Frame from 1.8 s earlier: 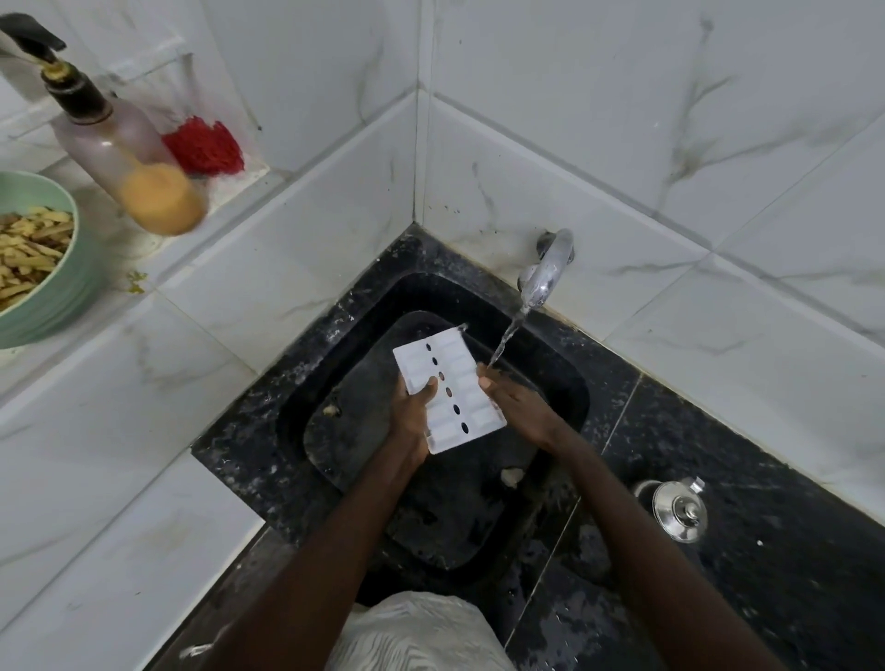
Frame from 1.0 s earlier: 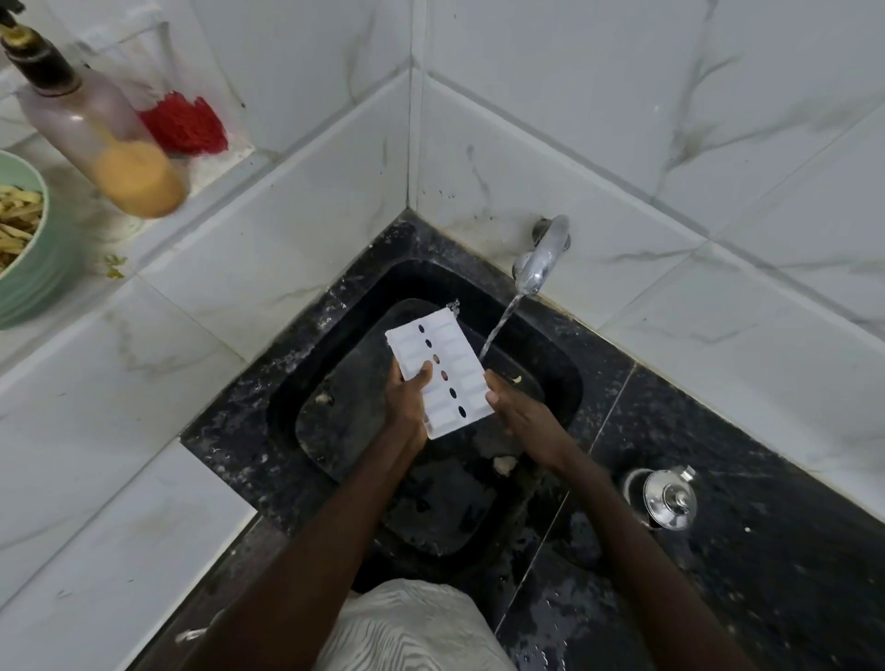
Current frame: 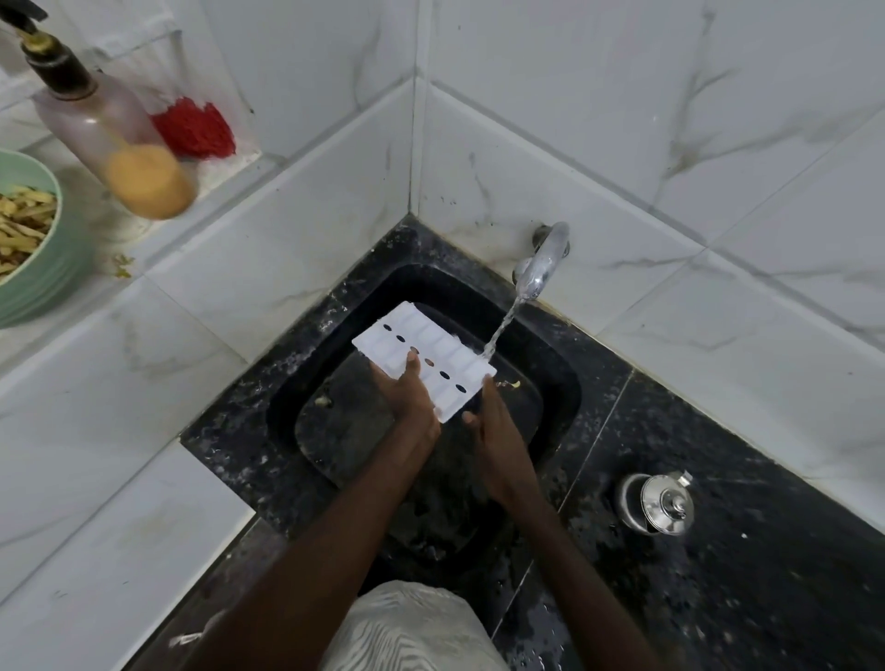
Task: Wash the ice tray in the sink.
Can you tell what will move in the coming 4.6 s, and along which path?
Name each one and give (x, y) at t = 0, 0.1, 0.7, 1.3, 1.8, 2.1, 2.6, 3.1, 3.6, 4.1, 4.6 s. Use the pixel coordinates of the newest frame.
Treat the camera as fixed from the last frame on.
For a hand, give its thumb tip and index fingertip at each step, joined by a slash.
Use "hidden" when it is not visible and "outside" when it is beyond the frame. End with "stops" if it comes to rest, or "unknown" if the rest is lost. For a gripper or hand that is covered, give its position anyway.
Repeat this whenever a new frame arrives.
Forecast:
white ice tray: (425, 361) (422, 359) (419, 358) (429, 359) (451, 365) (450, 374) (479, 394) (494, 400) (501, 390) (489, 384) (470, 377)
left hand: (415, 352)/(381, 351) (415, 351)/(377, 353) (414, 357)/(379, 356) (424, 360)/(402, 345) (443, 364)/(424, 346) (441, 372)/(424, 354) (469, 386)/(455, 362) (480, 388)/(469, 365) (480, 376)/(473, 356) (475, 375)/(469, 353) (460, 370)/(448, 356)
right hand: (463, 410)/(485, 372) (449, 422)/(473, 383) (476, 390)/(497, 355) (465, 396)/(467, 354) (475, 391)/(481, 350) (475, 396)/(479, 354) (481, 376)/(489, 341) (482, 358)/(482, 333) (484, 349)/(484, 321) (479, 359)/(479, 333) (485, 377)/(478, 361)

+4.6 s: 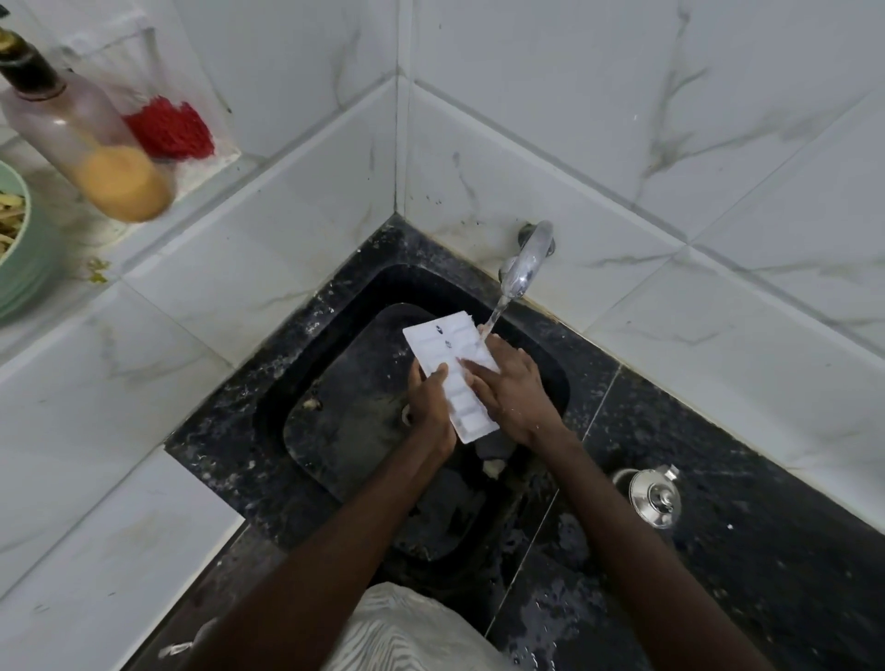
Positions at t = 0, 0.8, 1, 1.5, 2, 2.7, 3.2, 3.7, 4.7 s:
white ice tray: (458, 376) (412, 371) (426, 379) (428, 419) (434, 406) (448, 398) (436, 381) (418, 372) (414, 368)
left hand: (448, 369)/(436, 356) (407, 377)/(405, 371) (387, 375)/(358, 384) (443, 380)/(429, 371) (435, 361)/(421, 360) (428, 357)/(422, 359) (409, 342)/(402, 350) (371, 353)/(365, 373) (388, 354)/(366, 356)
right hand: (473, 376)/(466, 359) (461, 379)/(464, 367) (466, 376)/(468, 359) (466, 368)/(460, 356) (460, 356)/(469, 347) (461, 359)/(467, 338) (458, 361)/(457, 347) (475, 389)/(485, 360) (476, 416)/(464, 369)

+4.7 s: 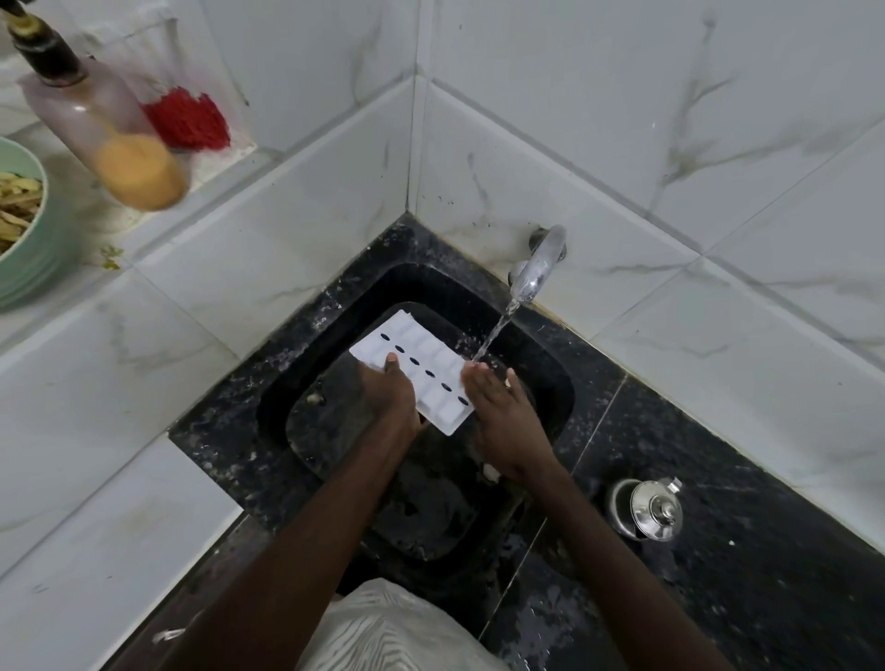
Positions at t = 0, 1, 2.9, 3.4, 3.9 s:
white ice tray: (419, 368) (464, 393) hidden hidden (423, 396)
left hand: (394, 353)/(371, 353) (438, 368)/(437, 359) unknown
right hand: (479, 419)/(469, 371) (462, 388)/(474, 349) unknown

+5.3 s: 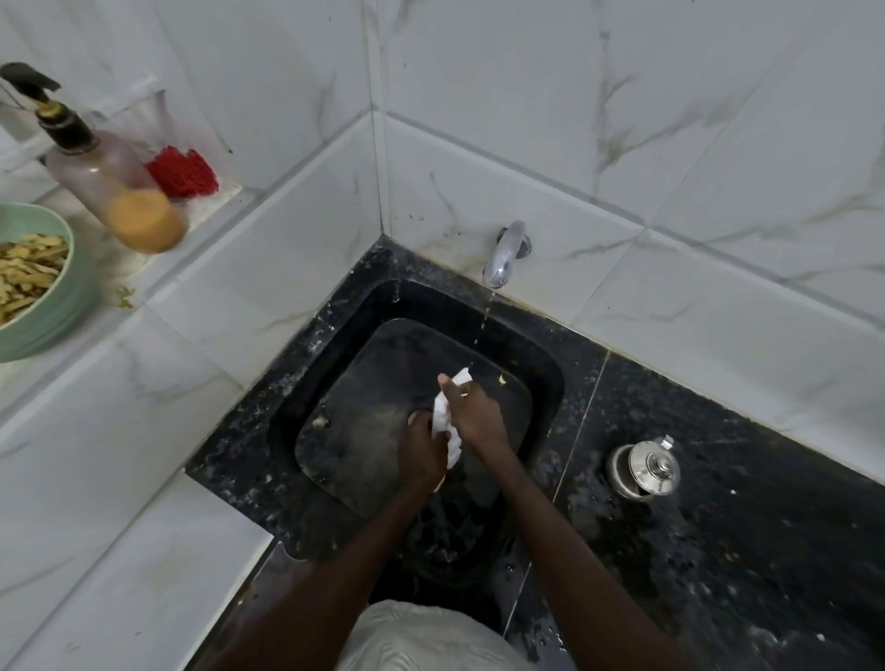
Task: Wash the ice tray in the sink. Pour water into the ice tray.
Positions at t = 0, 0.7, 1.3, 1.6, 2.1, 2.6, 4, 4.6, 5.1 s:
white ice tray: (448, 418) (446, 433) (452, 441) (492, 465) (582, 551) (595, 570) stops
small steel pot with lid: (643, 469) (643, 469) (643, 469) (643, 469) (643, 469) (643, 469) (678, 517) (701, 551) (704, 549)
left hand: (445, 417)/(441, 420) (399, 450)/(392, 439) (411, 440)/(422, 454) (430, 468)/(433, 470) (509, 552)/(519, 537) (519, 603)/(512, 550) (530, 666)/(519, 568) outside/(515, 571) outside/(515, 572)
right hand: (442, 375)/(448, 398) (464, 432)/(466, 426) (490, 443)/(489, 436) (540, 482)/(543, 479) (650, 589)/(641, 587) (652, 629)/(653, 610) (694, 499)/(699, 503) (709, 543)/(716, 543) (711, 552)/(719, 541)

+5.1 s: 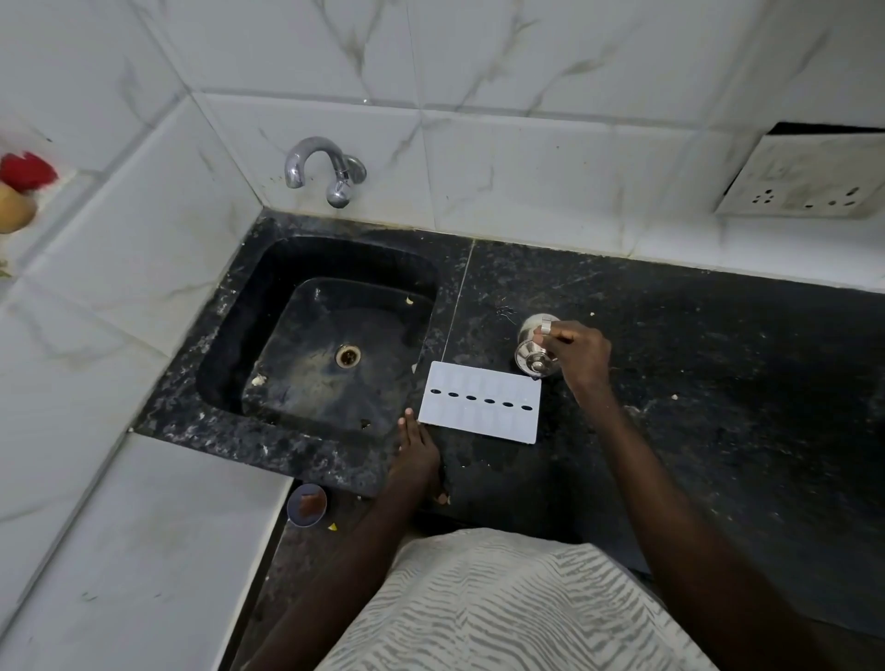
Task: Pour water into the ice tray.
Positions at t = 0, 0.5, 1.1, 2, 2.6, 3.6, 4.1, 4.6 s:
small steel pot with lid: (539, 346) (539, 342) (538, 346) (522, 338) (519, 339) (503, 330) (504, 329) (486, 328)
right hand: (538, 343)/(545, 334) (537, 343)/(544, 331) (538, 334)/(546, 329) (522, 336)/(526, 327) (520, 327)/(527, 319) (503, 326)/(508, 317) (503, 318)/(509, 310) (485, 318)/(492, 315)

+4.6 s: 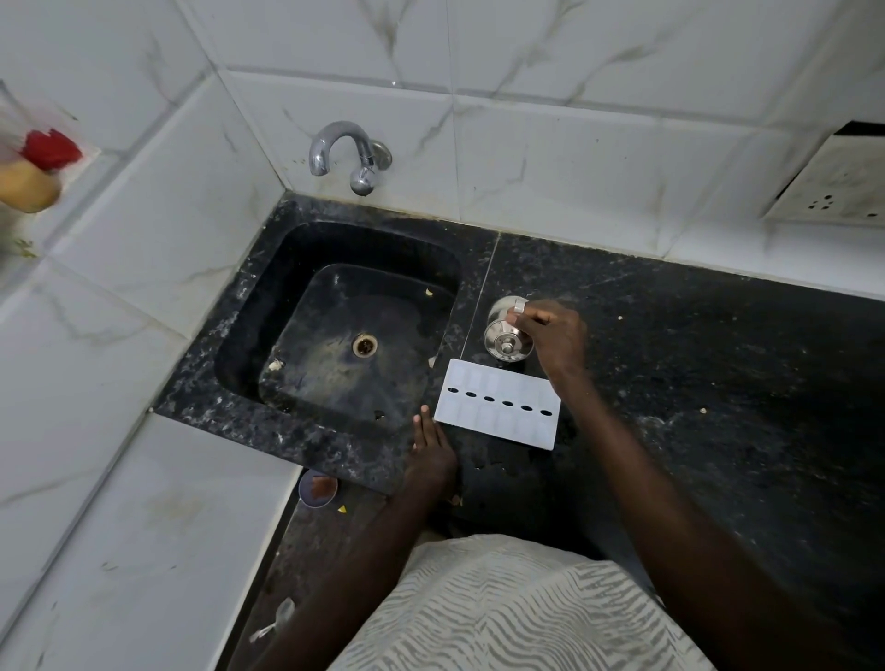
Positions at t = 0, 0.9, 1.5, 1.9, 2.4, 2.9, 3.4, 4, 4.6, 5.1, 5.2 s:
small steel pot with lid: (509, 329) (501, 323) (485, 322) (476, 313) (473, 312) (462, 318) (451, 313) (455, 309) (491, 322) (559, 368) (562, 373)
left hand: (458, 487)/(426, 420) (454, 483)/(427, 419) (454, 485)/(428, 418) (451, 475)/(426, 419) (455, 487)/(427, 419) (441, 465)/(426, 420) (442, 465)/(426, 420) (440, 466)/(427, 419) (447, 474)/(428, 420) (447, 453)/(424, 419) (446, 454)/(424, 420)
right hand: (510, 320)/(516, 318) (500, 321)/(504, 306) (486, 313)/(490, 309) (479, 309)/(483, 300) (476, 308)/(479, 298) (462, 307)/(470, 302) (451, 315)/(457, 303) (456, 313)/(461, 298) (503, 305)/(506, 305) (563, 359)/(571, 353) (565, 368)/(570, 361)

